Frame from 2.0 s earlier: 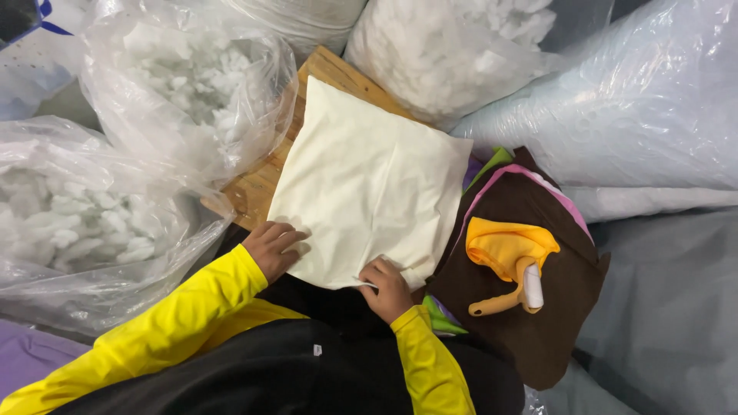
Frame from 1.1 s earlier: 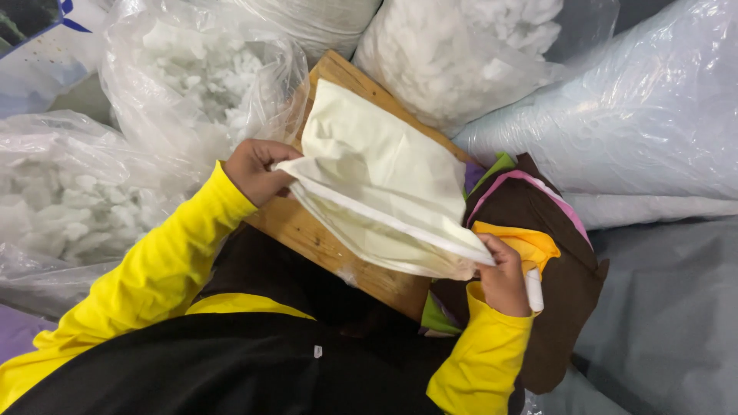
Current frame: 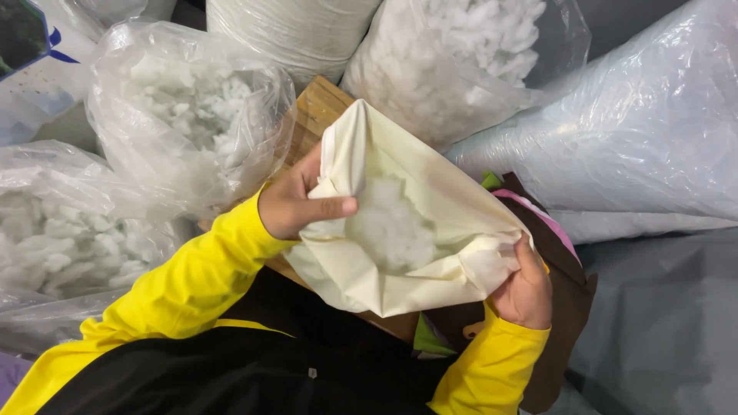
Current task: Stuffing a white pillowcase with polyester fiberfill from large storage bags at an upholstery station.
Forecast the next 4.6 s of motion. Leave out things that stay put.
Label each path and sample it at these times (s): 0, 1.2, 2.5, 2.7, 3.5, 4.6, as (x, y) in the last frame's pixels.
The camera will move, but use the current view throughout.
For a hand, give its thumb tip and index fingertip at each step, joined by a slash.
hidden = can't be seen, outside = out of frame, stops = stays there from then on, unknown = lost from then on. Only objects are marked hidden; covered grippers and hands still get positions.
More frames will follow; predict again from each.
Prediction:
cream-white pillowcase: (398, 219) (394, 215) (371, 227) (364, 217) (377, 221) (371, 233)
left hand: (358, 204)/(364, 134) (313, 156)/(325, 118) (342, 197)/(347, 162) (322, 192)/(328, 147) (352, 196)/(362, 188) (382, 230)/(388, 209)
right hand: (523, 228)/(501, 217) (498, 224)/(489, 215) (369, 241)/(373, 217) (356, 221)/(351, 215) (398, 245)/(402, 209) (455, 260)/(463, 246)

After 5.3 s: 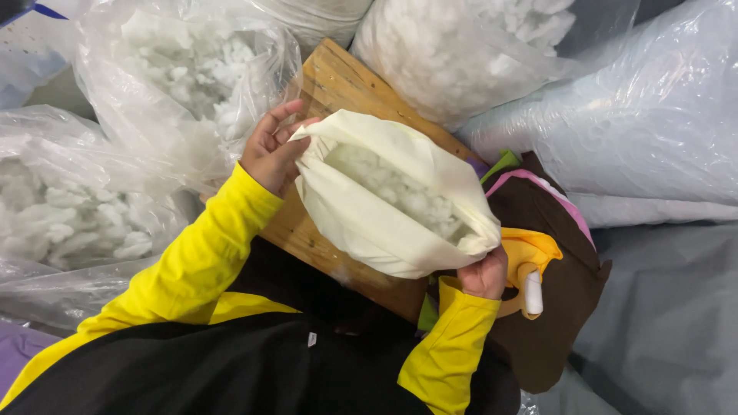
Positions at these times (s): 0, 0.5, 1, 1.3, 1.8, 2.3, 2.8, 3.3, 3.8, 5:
cream-white pillowcase: (392, 196) (381, 220) (384, 202) (381, 197) (402, 178) (391, 188) (392, 179) (389, 181) (390, 182) (396, 188)
left hand: (306, 140)/(297, 103) (342, 174)/(357, 162) (346, 114)/(350, 113) (321, 143)/(308, 123) (322, 144)/(324, 93) (356, 188)/(367, 176) (375, 158)/(387, 151) (378, 164)/(396, 151) (355, 166)/(374, 146) (182, 288)/(157, 229)
right hand: (493, 227)/(480, 214) (436, 231)/(450, 215) (480, 186)/(473, 180) (501, 228)/(492, 223) (495, 233)/(508, 224) (457, 222)/(457, 226) (397, 192)/(404, 157) (410, 180)/(416, 159) (394, 193)/(394, 184) (177, 257)/(152, 261)

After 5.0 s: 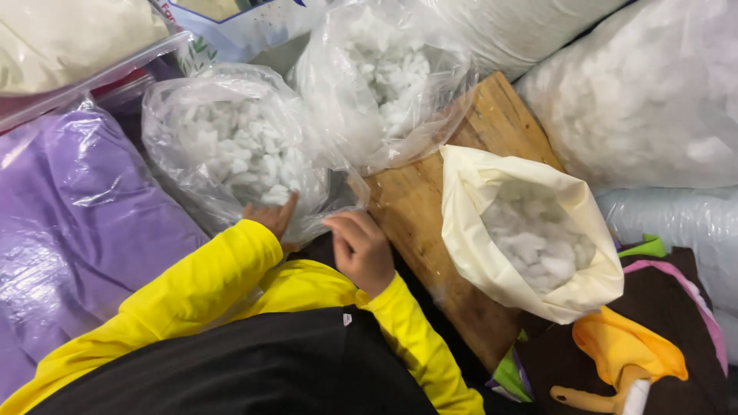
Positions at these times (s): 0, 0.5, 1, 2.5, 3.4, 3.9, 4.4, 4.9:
handful of white fiberfill: hidden hidden hidden (571, 259) (533, 224) (599, 260) (553, 207) (589, 257)
left hand: (295, 248)/(297, 192) (273, 182)/(265, 151) (273, 180)/(268, 172) (545, 284)/(609, 244) (519, 219)/(528, 189) (593, 259)/(597, 246) (562, 208)/(568, 196) (585, 283)/(602, 247)
right hand: (336, 226)/(320, 222) (293, 210)/(293, 172) (274, 223)/(289, 173) (566, 273)/(576, 253) (546, 258)/(555, 243) (597, 271)/(597, 278) (532, 251)/(545, 239) (588, 272)/(587, 277)

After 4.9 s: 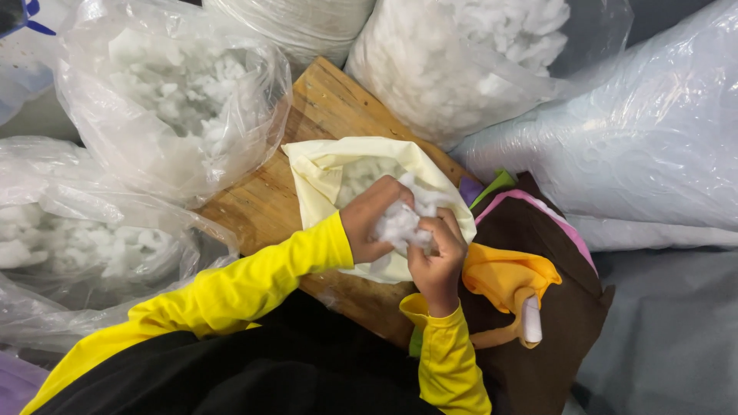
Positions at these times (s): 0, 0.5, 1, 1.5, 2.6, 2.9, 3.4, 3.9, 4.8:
cream-white pillowcase: (376, 207) (376, 207) (376, 207) (376, 207) (380, 205) (384, 201) (382, 204) (392, 182) (395, 199)
handful of white fiberfill: (409, 217) (406, 200) (405, 196) (389, 187) hidden hidden hidden hidden hidden
left hand: (408, 244)/(414, 204) (404, 218)/(419, 188) (385, 207)/(400, 170) (373, 197)/(399, 138) (378, 187)/(380, 182) (385, 196)/(386, 189) (376, 239)/(381, 194) (365, 217)/(356, 219) (379, 209)/(393, 193)
right hand: (419, 229)/(416, 235) (396, 224)/(393, 215) (397, 220)/(402, 213) (428, 211)/(445, 192) (410, 224)/(409, 211) (430, 206)/(436, 203) (399, 255)/(418, 228) (432, 246)/(432, 264) (413, 223)/(414, 202)

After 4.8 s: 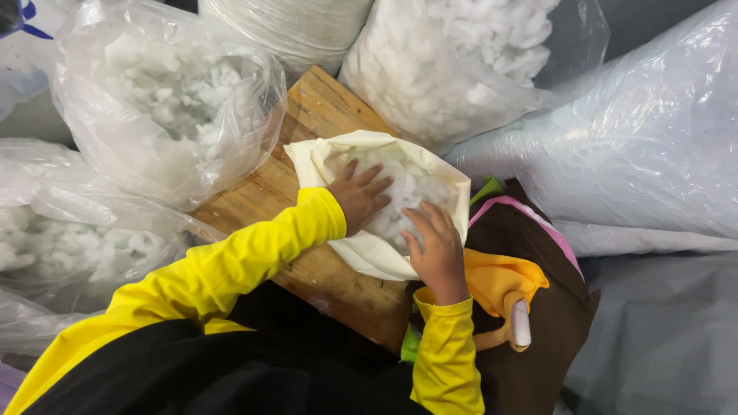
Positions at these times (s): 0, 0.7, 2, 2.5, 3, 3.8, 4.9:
handful of white fiberfill: hidden hidden (132, 231) (97, 245) (247, 243) (396, 210) (373, 168)
left hand: (371, 215)/(385, 200) (59, 227)/(48, 230) (133, 221)/(129, 213) (120, 256)/(135, 239) (262, 241)/(273, 228) (382, 195)/(387, 193) (367, 177)/(365, 159)
right hand: (404, 229)/(405, 208) (203, 278)/(194, 275) (114, 254)/(122, 216) (27, 316)/(57, 236) (192, 307)/(256, 202) (432, 239)/(429, 234) (415, 228)/(409, 203)

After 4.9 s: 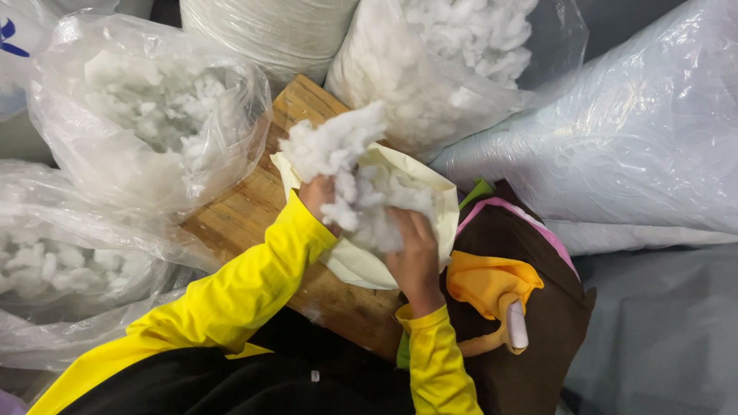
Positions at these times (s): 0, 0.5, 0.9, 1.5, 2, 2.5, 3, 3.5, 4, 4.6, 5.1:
cream-white pillowcase: (371, 214) (371, 214) (371, 214) (371, 214) (371, 214) (371, 214) (371, 214) (371, 214) (371, 214) (373, 211) (358, 260)
handful of white fiberfill: (352, 175) (387, 202) (402, 206) (378, 210) (333, 180) (354, 171) (390, 204) (378, 203) hidden hidden hidden
left hand: (347, 184)/(346, 166) (372, 207)/(380, 177) (381, 198)/(392, 191) (363, 200)/(376, 199) (317, 163)/(328, 158) (340, 173)/(348, 163) (368, 195)/(390, 172) (336, 214)/(368, 180) (352, 210)/(358, 201) (297, 159)/(314, 176) (310, 188)/(334, 186)
right hand: (394, 234)/(385, 209) (395, 240)/(441, 203) (429, 231)/(426, 231) (407, 237)/(435, 197) (347, 196)/(360, 175) (344, 219)/(358, 176) (414, 216)/(420, 198) (412, 226)/(415, 201) (407, 235)/(398, 218) (455, 258)/(431, 247) (469, 313)/(467, 307)

